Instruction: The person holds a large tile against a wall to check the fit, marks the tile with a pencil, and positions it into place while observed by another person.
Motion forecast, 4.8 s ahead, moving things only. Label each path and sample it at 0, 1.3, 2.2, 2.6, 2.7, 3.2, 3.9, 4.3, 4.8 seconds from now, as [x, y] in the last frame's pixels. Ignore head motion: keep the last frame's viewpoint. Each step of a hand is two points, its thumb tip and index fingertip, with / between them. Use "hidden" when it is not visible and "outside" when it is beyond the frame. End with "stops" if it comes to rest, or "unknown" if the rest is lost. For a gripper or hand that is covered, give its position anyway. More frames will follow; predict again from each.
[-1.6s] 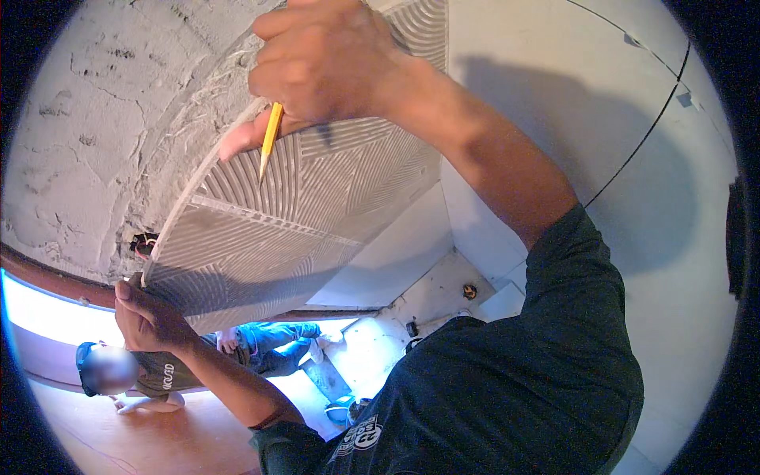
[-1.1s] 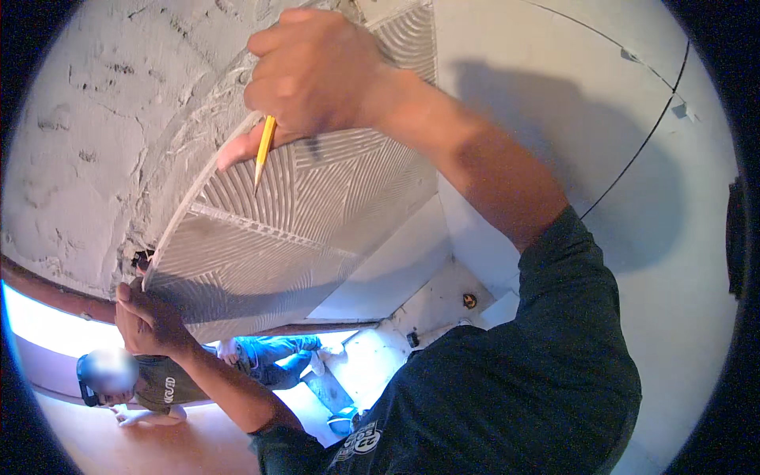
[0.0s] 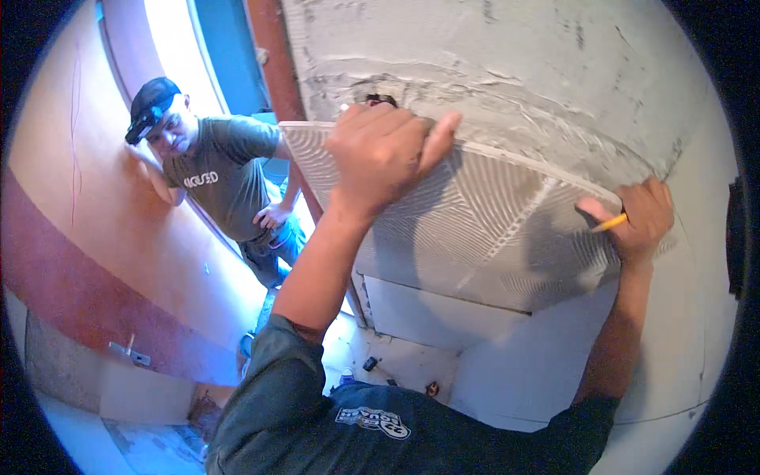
large beige tile with ribbed back: [487, 235] [470, 219] [475, 216] [475, 227] [477, 225] stops
yellow pencil: [610, 223] [611, 216] [584, 178] [579, 175] [584, 176] [590, 165] [588, 164] [590, 165] [594, 169]
left hand: [442, 121]/[404, 149] [382, 248]/[353, 231] [362, 231]/[334, 214] [361, 229]/[340, 212] stops
right hand: [582, 204]/[623, 198] [582, 203]/[622, 191] [559, 176]/[600, 179] [561, 176]/[598, 177] [564, 180]/[596, 170] [576, 181]/[604, 177] [573, 179]/[604, 180] [573, 179]/[604, 183] [575, 183]/[605, 172]

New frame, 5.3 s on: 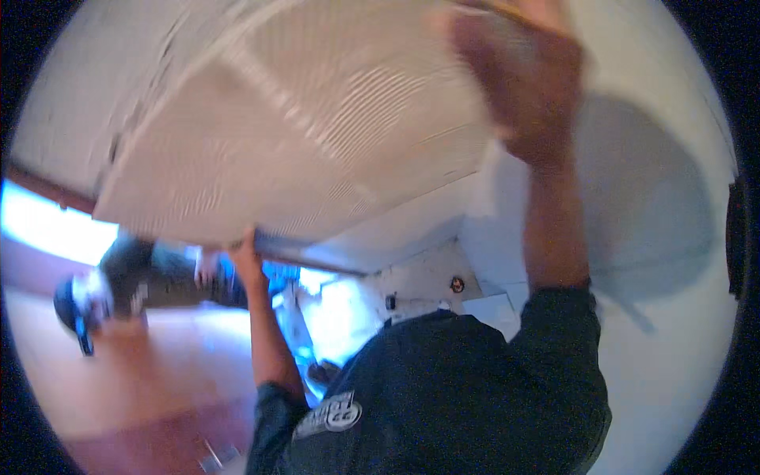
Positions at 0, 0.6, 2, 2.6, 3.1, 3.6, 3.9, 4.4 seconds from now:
large beige tile with ribbed back: [306, 140] [340, 134] [307, 234] [310, 232] [311, 231] [321, 224] stops
yellow pencil: [508, 14] [420, 213] [325, 268] stops
left hand: [251, 229]/[239, 226] [263, 218]/[240, 215] [262, 217]/[258, 204] [265, 213]/[254, 202] [266, 211]/[256, 200] [269, 199]/[260, 195] [268, 209]/[256, 199] [270, 201]/[260, 197]
right hand: [436, 31]/outside [421, 223]/[415, 218] [317, 260]/[316, 241] stops

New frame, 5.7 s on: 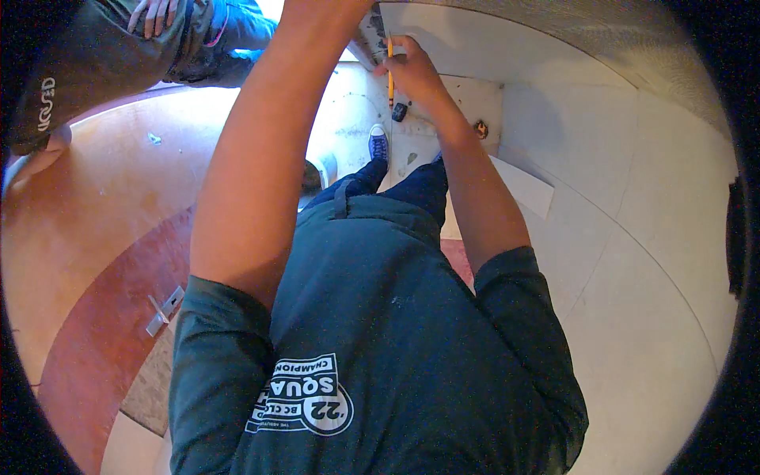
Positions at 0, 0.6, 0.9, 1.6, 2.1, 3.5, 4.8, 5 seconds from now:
yellow pencil: [391, 69] [473, 117] [645, 142] hidden hidden hidden hidden hidden
right hand: [377, 71]/[388, 47] [475, 128]/[475, 112] [634, 135]/[634, 125] unknown

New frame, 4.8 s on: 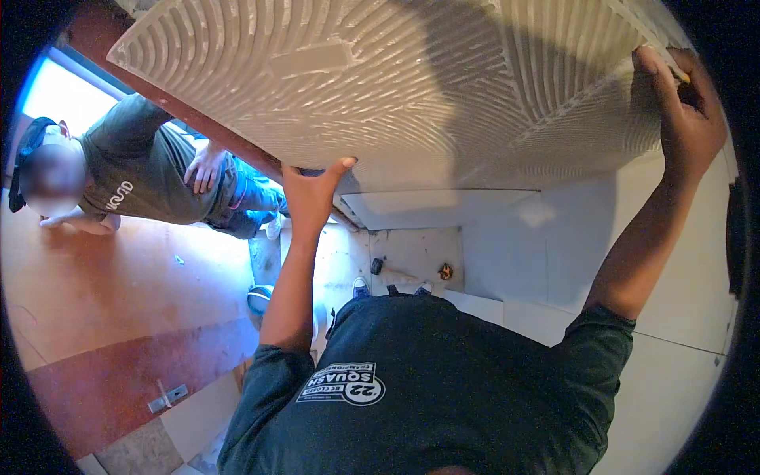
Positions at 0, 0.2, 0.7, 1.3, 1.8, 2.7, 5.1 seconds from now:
large beige tile with ribbed back: [457, 104] [456, 105] [455, 116] [463, 111] [468, 113] [464, 104] [436, 202]
yellow pencil: [680, 75] [675, 64] [686, 94] [678, 84] [675, 87] [670, 91] hidden
left hand: [351, 160]/[310, 145] [353, 157]/[313, 142] [351, 155]/[312, 135] [355, 149]/[311, 131] [355, 146]/[316, 131] [356, 147]/[313, 130] [288, 200]/[287, 188]
right hand: [649, 62]/[660, 56] [647, 56]/[659, 47] [629, 40]/[660, 63] [630, 51]/[666, 62] [630, 48]/[665, 56] [638, 56]/[659, 40] unknown

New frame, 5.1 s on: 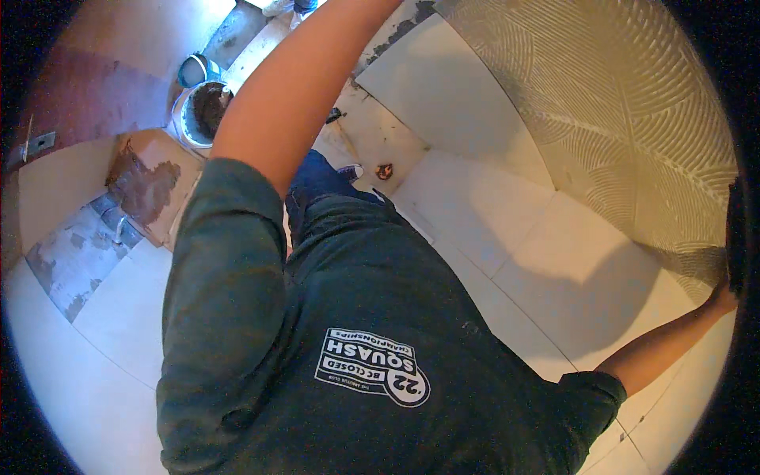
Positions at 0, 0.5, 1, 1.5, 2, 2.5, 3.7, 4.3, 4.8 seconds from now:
large beige tile with ribbed back: [617, 125] [629, 123] [640, 121] [650, 119] [649, 112] [668, 117] hidden hidden outside
left hand: outside [295, 111]/[293, 117] [361, 51]/[350, 37] outside outside outside [241, 171]/[306, 142] [80, 216]/[107, 151] unknown

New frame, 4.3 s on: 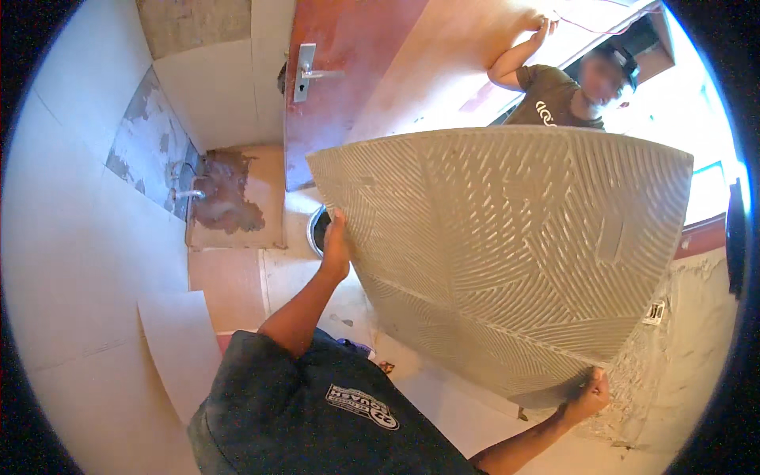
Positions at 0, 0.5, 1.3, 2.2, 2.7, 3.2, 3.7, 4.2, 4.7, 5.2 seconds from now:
large beige tile with ribbed back: [493, 261] [459, 243] [463, 260] [469, 295] [466, 306] [460, 315] [430, 316] [474, 346] [465, 349] [454, 353]
yellow pencil: hidden hidden hidden hidden [381, 385] [363, 369] [344, 363] [349, 396] [498, 456] [542, 449]
left hand: [336, 214]/[354, 209] [364, 148]/[354, 149] [548, 206]/[510, 187] [566, 254]/[545, 225] [581, 298]/[560, 267] [537, 301]/[530, 270] [497, 326]/[487, 299] [488, 328]/[481, 298] [472, 335]/[468, 302] [453, 348]/[449, 316]
right hand: [597, 368]/[584, 378] [509, 349]/[497, 355] [388, 353]/[385, 347] [383, 351]/[375, 351] [413, 382]/[398, 376] [392, 367]/[384, 356] [374, 360]/[370, 349] [371, 386]/[368, 388] [499, 457]/[507, 444] [538, 450]/[532, 433]

